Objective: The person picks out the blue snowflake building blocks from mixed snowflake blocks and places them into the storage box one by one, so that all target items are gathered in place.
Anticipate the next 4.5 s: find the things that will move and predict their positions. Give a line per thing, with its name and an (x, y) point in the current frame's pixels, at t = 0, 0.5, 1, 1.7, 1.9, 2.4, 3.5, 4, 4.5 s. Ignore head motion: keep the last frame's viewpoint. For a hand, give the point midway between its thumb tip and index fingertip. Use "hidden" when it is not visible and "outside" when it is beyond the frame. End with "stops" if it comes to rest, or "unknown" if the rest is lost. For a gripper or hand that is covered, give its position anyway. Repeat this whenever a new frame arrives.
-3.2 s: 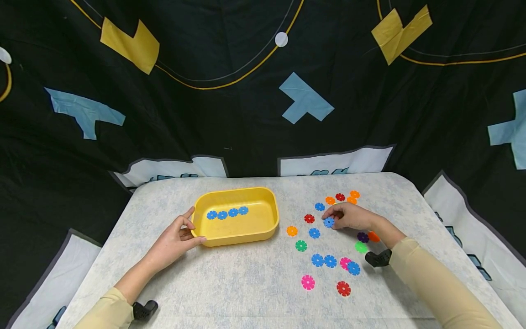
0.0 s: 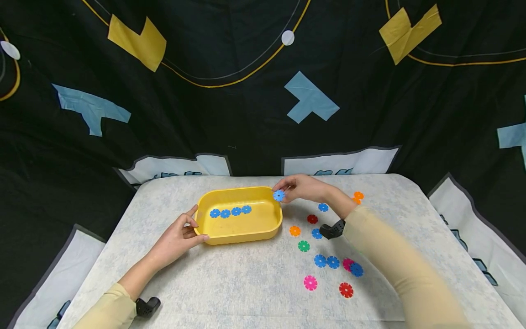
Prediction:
blue snowflake block: (279, 196) (268, 195) (258, 196) (248, 201) (251, 204) (255, 208) stops
right hand: (272, 195) (261, 195) (252, 196) (243, 202) (246, 204) (251, 206) (252, 200) (256, 195) (273, 191)

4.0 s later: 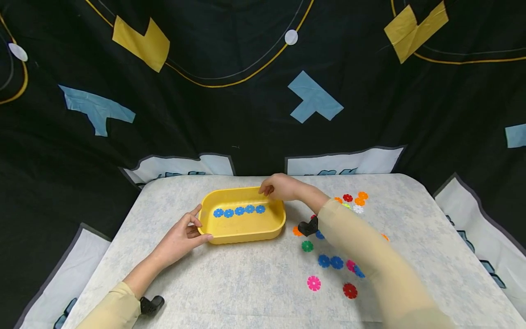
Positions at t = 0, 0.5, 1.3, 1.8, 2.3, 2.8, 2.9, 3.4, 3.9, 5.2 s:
right hand: (259, 195) (276, 191) (309, 193) (318, 196) (321, 203) (320, 205) (320, 206) (320, 206) (320, 206) (316, 207)

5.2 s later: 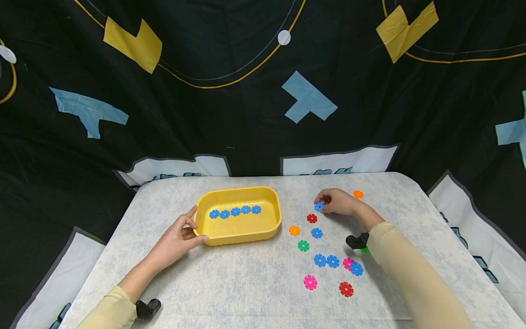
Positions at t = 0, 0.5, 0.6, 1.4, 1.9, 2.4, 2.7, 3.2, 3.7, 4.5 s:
blue snowflake block: (319, 207) (319, 208) (319, 208) (318, 207) (317, 205) (312, 197) (305, 194) (289, 191) (270, 192) (242, 195)
right hand: (311, 206) (311, 208) (311, 208) (310, 206) (311, 203) (305, 195) (298, 192) (282, 188) (263, 192) (236, 196)

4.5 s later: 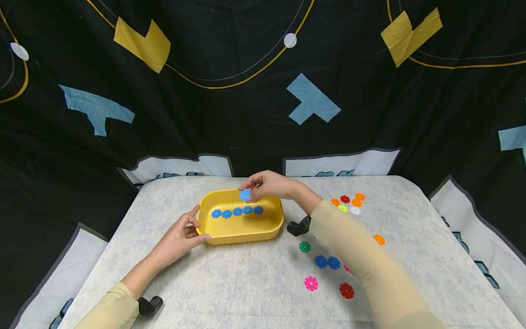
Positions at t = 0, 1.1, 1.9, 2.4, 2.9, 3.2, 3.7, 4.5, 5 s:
blue snowflake block: (245, 195) (218, 212) (216, 222) (214, 224) stops
right hand: (239, 195) (213, 211) (211, 222) (210, 222) (209, 221) (211, 217) (219, 205) (283, 202) (315, 222)

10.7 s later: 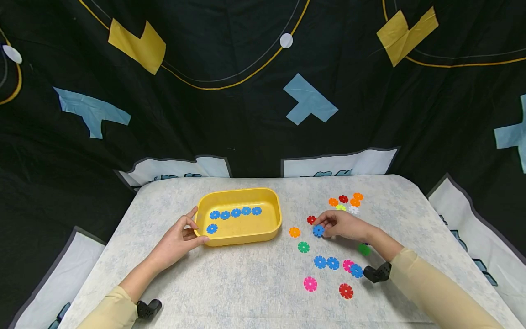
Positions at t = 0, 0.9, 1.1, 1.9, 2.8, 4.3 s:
blue snowflake block: (318, 230) (316, 221) (314, 215) (297, 196) (271, 190) (231, 204)
right hand: (311, 228) (309, 220) (307, 214) (291, 195) (265, 190) (225, 202)

